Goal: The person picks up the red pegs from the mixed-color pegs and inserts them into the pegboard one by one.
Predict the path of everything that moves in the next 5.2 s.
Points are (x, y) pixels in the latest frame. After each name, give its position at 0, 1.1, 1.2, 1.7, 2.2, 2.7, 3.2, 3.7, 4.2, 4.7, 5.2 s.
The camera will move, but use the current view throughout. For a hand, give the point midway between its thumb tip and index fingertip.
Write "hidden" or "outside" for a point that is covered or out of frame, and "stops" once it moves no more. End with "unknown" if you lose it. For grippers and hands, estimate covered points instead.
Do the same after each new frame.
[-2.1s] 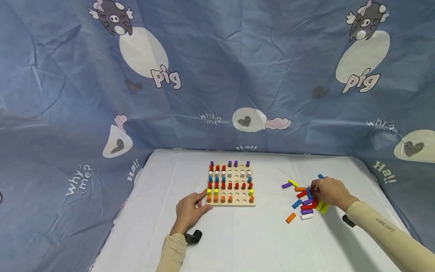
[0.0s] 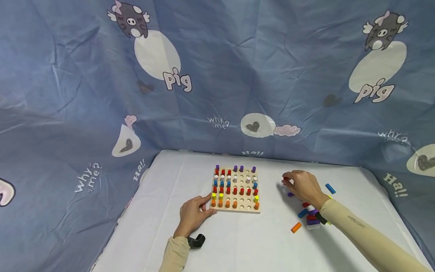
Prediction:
red peg: (285, 181) (249, 172) (248, 173) (238, 174) (235, 173) stops
right hand: (278, 181) (243, 170) (242, 170) (233, 170) (231, 169) (232, 170) (231, 171) stops

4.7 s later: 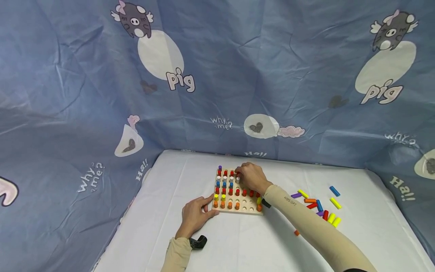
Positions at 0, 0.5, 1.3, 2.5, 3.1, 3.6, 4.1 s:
right hand: (232, 174) (232, 174) (234, 173) (292, 188) (303, 206) stops

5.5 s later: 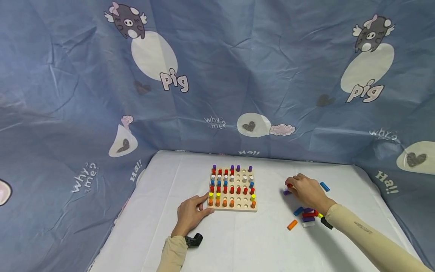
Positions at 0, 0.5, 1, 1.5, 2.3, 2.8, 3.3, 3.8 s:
red peg: (290, 185) (273, 177) (258, 171) (250, 169) (241, 172) (238, 172) stops
right hand: (282, 188) (267, 176) (255, 169) (247, 167) (237, 171) (234, 171) stops

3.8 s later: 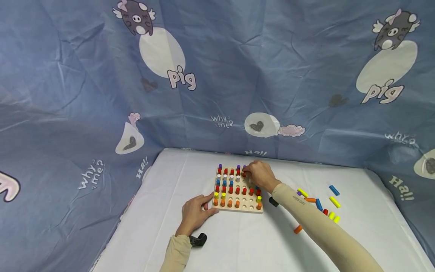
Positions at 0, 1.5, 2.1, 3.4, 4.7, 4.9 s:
red peg: (325, 217) (325, 217) (325, 217) (327, 211) (325, 211) (323, 205)
right hand: (240, 172) (266, 175) (311, 195) (319, 214) (320, 206) (316, 200)

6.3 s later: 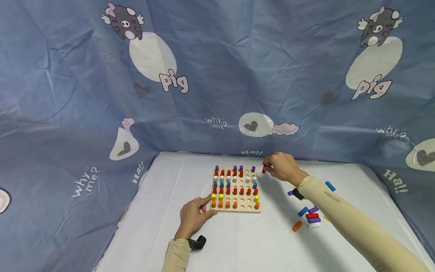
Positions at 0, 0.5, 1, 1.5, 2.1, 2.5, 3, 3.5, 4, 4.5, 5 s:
red peg: (264, 169) (260, 171) (253, 171) (250, 172) stops
right hand: (260, 168) (255, 170) (249, 169) (244, 171) (242, 172) (242, 172) (242, 173) (242, 172) (253, 171) (280, 183) (302, 207)

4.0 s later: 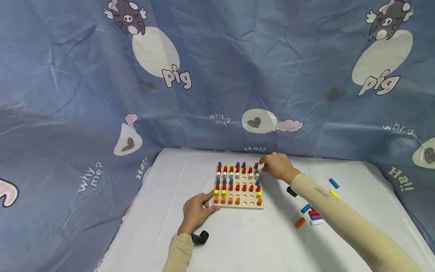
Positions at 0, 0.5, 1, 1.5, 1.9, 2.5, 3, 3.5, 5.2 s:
red peg: (314, 213) (314, 213) (314, 213) (314, 213) (313, 213) (313, 212) (311, 207) (297, 186) (258, 169)
right hand: (256, 168) (284, 180) (306, 204) (309, 213) (308, 214) (308, 215) (307, 209) (290, 185) (255, 167)

